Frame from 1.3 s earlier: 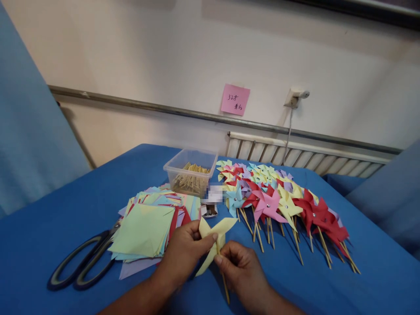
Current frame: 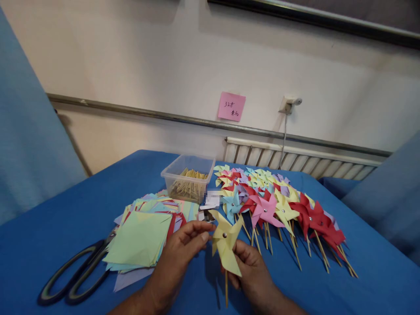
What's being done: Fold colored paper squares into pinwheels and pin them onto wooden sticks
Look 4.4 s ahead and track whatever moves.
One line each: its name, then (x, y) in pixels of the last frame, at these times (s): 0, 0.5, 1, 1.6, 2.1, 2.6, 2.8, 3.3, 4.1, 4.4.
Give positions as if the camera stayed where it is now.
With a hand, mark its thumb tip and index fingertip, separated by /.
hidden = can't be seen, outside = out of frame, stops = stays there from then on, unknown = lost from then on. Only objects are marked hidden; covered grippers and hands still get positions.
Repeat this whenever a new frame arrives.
yellow paper pinwheel on a wooden stick: (225, 236) (218, 245) (216, 227) (263, 219) (291, 213) stops
light green slit paper square: (138, 239) (138, 239) (138, 239) (138, 239) (138, 239) (138, 239) (138, 239) (138, 239) (124, 235) (160, 192)
left hand: (209, 231)/(213, 227) (220, 242)/(216, 240) (222, 230)/(215, 227) unknown
right hand: (223, 252)/(223, 266) (214, 262)/(216, 274) (212, 263)/(218, 255) unknown

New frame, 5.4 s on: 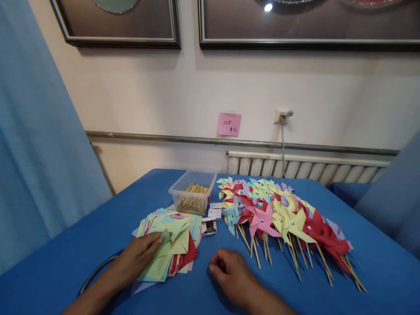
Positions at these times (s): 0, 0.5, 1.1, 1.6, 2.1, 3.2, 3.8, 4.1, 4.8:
light green slit paper square: (193, 212) (205, 214) (221, 236) (219, 236) (221, 241) (221, 245) (221, 242) (221, 240) (217, 233)
pale yellow slit paper square: (177, 228) (170, 236) stops
right hand: (214, 268)/(212, 273) (231, 236)/(219, 243) (227, 236)/(224, 233) (229, 233)/(229, 245) (233, 231)/(225, 239) (228, 235)/(223, 237) (229, 234)/(225, 244) (227, 236)/(224, 243) (222, 245)/(221, 242)

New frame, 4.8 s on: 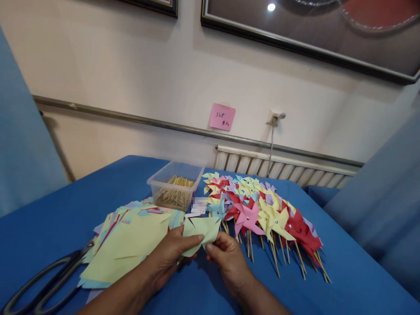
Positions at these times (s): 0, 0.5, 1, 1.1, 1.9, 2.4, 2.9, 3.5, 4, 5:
light green slit paper square: (201, 233) (204, 227) (204, 222) (205, 237) (204, 246) (202, 242) (203, 242) (203, 239) (203, 241) (208, 235)
left hand: (206, 234)/(207, 231) (204, 232)/(205, 222) (196, 232)/(200, 227) (196, 237)/(203, 234) (206, 231)/(205, 231) (201, 226)/(198, 227) (201, 225)/(197, 227) (203, 226)/(203, 229) (208, 233)/(207, 230) (210, 236)/(203, 245)
right hand: (206, 247)/(205, 243) (210, 238)/(209, 236) (227, 228)/(210, 237) (232, 228)/(211, 232) (210, 245)/(205, 241) (214, 240)/(208, 239) (211, 241)/(212, 242) (212, 242)/(210, 244) (217, 236)/(219, 250) (224, 231)/(223, 239)

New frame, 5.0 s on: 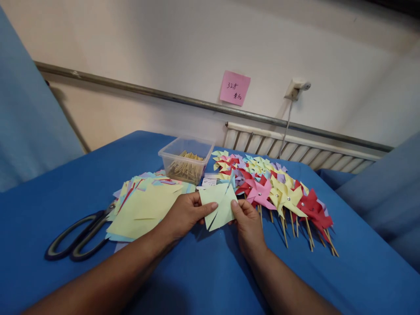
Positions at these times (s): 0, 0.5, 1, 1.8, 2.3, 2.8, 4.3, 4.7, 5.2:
light green slit paper square: (217, 204) (219, 204) (218, 205) (217, 208) (219, 205) (209, 201) stops
left hand: (219, 205)/(212, 212) (221, 208)/(220, 205) (220, 207)/(218, 201) (215, 199)/(212, 199) (217, 201)/(221, 197) (213, 197)/(214, 189) (223, 209)/(221, 196) (222, 208)/(219, 196) (220, 206)/(220, 196)
right hand: (233, 201)/(231, 209) (233, 201)/(232, 202) (232, 202)/(232, 204) (229, 204)/(228, 205) (232, 202)/(232, 204) (230, 212)/(233, 198) (224, 212)/(223, 217) stops

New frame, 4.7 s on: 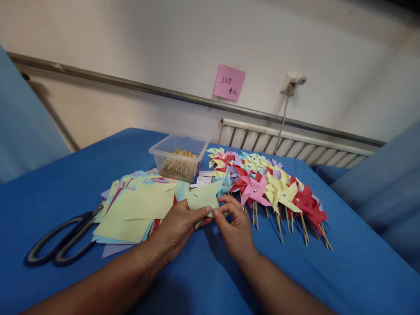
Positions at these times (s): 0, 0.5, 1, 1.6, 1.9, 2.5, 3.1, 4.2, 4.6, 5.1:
light green slit paper square: (205, 199) (204, 201) (214, 218) (219, 209) (220, 207) (207, 202) (201, 199) (204, 204) stops
left hand: (215, 207)/(213, 194) (213, 205)/(214, 195) (217, 218)/(219, 208) (217, 209)/(219, 203) (214, 209)/(213, 210) (206, 202)/(202, 208) (205, 201)/(205, 201) (207, 208)/(201, 210) (208, 208)/(205, 210) (211, 208)/(203, 213)
right hand: (216, 211)/(215, 216) (214, 213)/(214, 217) (218, 210)/(219, 202) (222, 206)/(227, 200) (222, 205)/(228, 199) (224, 208)/(230, 195) (209, 221)/(208, 216) (214, 215)/(214, 218) (214, 218)/(215, 221) (217, 215)/(217, 221)

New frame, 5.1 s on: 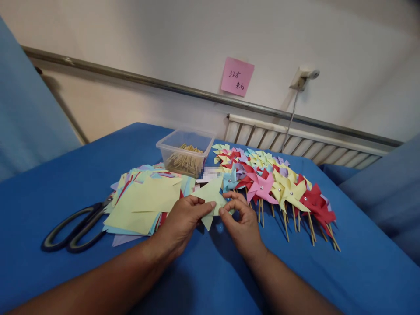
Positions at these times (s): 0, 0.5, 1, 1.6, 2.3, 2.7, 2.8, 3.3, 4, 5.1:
light green slit paper square: (211, 199) (210, 199) (212, 199) (221, 213) (224, 204) (213, 194) (211, 194) (214, 198) (218, 201) (215, 208)
left hand: (217, 202)/(209, 207) (218, 204)/(210, 208) (218, 203)/(211, 205) (221, 215)/(218, 207) (226, 207)/(228, 203) (209, 194)/(211, 187) (208, 194)/(210, 187) (216, 200)/(217, 199) (219, 203)/(222, 197) (216, 212)/(220, 208)
right hand: (223, 210)/(223, 215) (223, 209)/(223, 214) (224, 207)/(225, 208) (219, 211)/(223, 201) (226, 201)/(229, 194) (231, 204)/(235, 188) (225, 212)/(229, 190) (220, 211)/(219, 215) (221, 207)/(225, 213) (229, 202)/(231, 193)

